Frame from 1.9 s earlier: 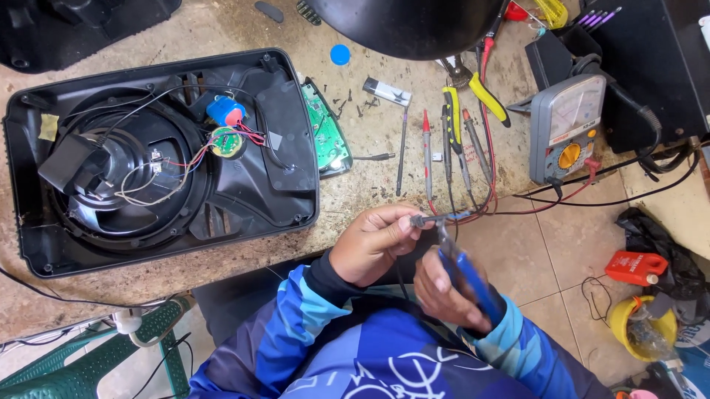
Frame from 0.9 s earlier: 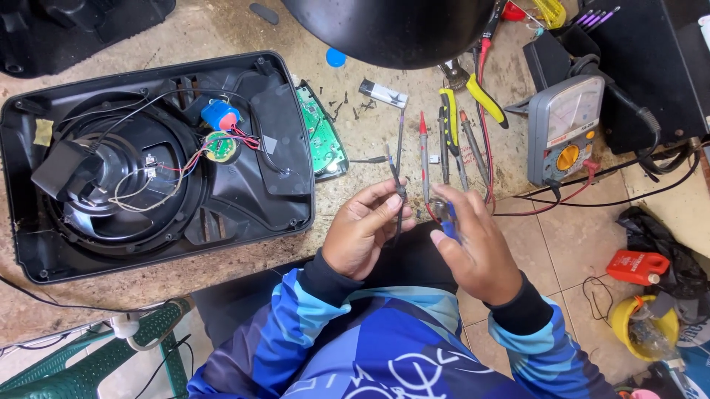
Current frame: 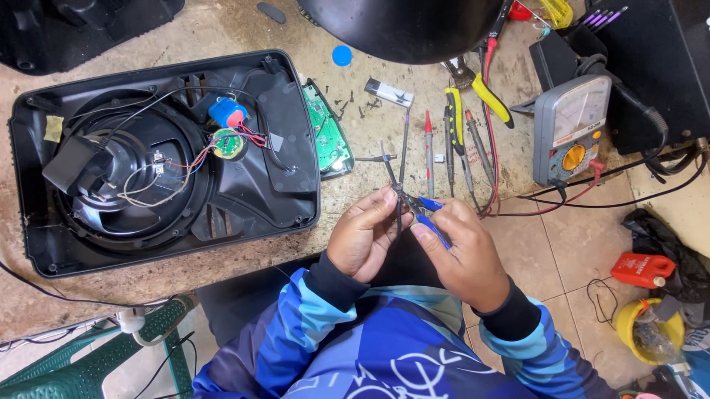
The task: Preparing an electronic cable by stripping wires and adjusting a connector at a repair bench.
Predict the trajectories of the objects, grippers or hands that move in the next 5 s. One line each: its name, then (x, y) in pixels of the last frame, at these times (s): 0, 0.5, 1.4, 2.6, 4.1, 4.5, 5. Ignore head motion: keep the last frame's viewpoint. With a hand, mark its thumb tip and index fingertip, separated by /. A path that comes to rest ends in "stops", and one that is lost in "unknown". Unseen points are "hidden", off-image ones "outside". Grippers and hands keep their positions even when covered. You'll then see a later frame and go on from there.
blue-handled flush cutters: (423, 214) (420, 221) (420, 230) (422, 219) (429, 228) (443, 240) (450, 259)
black cable with connector: (397, 192) (399, 194) (401, 201) (402, 195) (399, 197) (407, 209) (415, 230)
left hand: (391, 194)/(398, 189) (393, 198)/(399, 190) (397, 203)/(408, 198) (400, 205)/(398, 193) (395, 199)/(402, 202) (405, 207)/(414, 212) (413, 226)/(424, 229)
right hand: (414, 223)/(427, 239) (420, 226)/(425, 248) (429, 230)/(442, 269) (415, 229)/(425, 246) (424, 232)/(437, 251) (447, 231)/(451, 270) (453, 244)/(478, 271)

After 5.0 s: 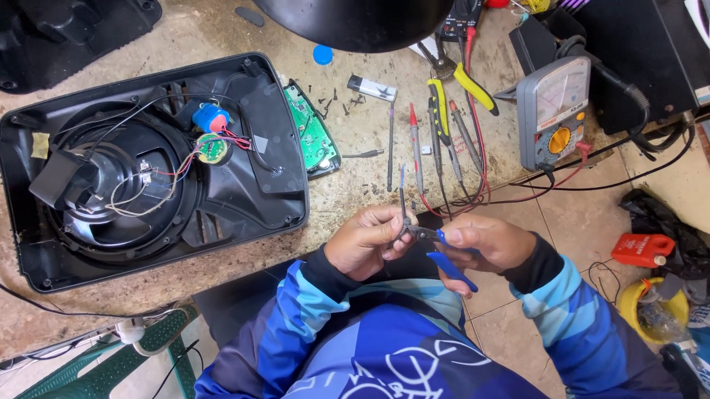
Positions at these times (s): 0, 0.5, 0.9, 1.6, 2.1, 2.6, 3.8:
blue-handled flush cutters: (443, 248) (426, 215) (419, 218) (410, 227) (414, 227) (407, 235) (420, 234)
black cable with connector: (406, 222) (391, 203) (387, 200) (380, 206) (385, 202) (386, 200) (386, 213)
left hand: (404, 218)/(416, 220) (391, 206)/(395, 198) (386, 205)/(387, 195) (378, 204)/(376, 199) (384, 204)/(383, 203) (384, 202)/(389, 197) (384, 204)/(387, 204)
right hand: (444, 233)/(471, 258) (415, 229)/(429, 235) (410, 231)/(419, 239) (406, 240)/(408, 260) (412, 239)/(412, 245) (423, 231)/(435, 273) (418, 236)/(424, 266)

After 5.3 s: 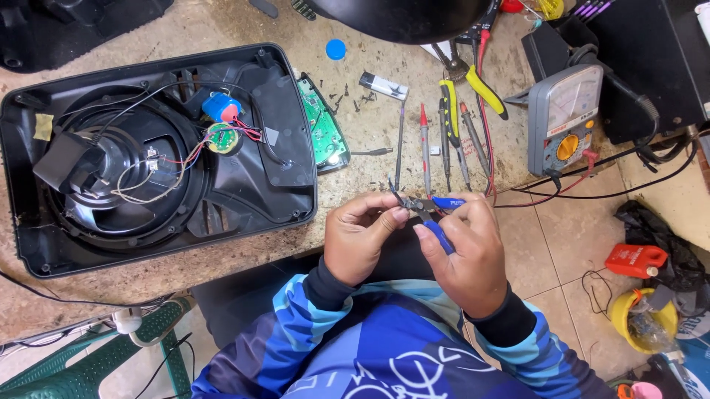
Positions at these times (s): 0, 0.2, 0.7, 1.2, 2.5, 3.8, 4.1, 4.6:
blue-handled flush cutters: (436, 216) (436, 216) (434, 232) (437, 215) (427, 197) (424, 204) (425, 202) (420, 213)
black cable with connector: (402, 204) (404, 206) (409, 207) (406, 209) (403, 199) (390, 194) stops
left hand: (403, 210)/(398, 200) (405, 215)/(400, 206) (406, 216)/(406, 205) (405, 220)/(403, 209) (395, 213)/(398, 202) (384, 205)/(386, 195) stops
right hand: (422, 226)/(440, 238) (425, 231)/(443, 239) (431, 237)/(438, 256) (428, 228)/(443, 227) (403, 203)/(411, 204) (410, 219)/(431, 221) (413, 215)/(433, 216) (417, 214)/(427, 251)

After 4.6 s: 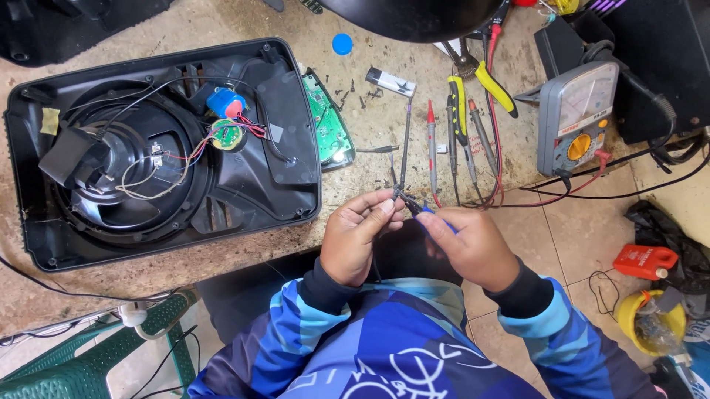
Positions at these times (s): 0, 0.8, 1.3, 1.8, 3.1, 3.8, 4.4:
blue-handled flush cutters: (425, 214) (423, 228) (435, 206) (431, 211) (438, 247) (442, 274) (433, 276)
black cable with connector: (397, 193) (400, 203) (399, 197) (399, 194) (401, 209) (420, 218) (394, 232)
left hand: (391, 204)/(392, 191) (392, 212)/(398, 200) (393, 207)/(396, 196) (392, 202)/(398, 190) (389, 208)/(402, 204) (410, 223)/(433, 216) (420, 258)/(370, 257)
right hand: (422, 215)/(432, 252) (434, 218)/(444, 264) (421, 220)/(444, 223) (422, 221)/(431, 236) (447, 219)/(469, 260) (449, 250)/(465, 294) (438, 253)/(458, 291)

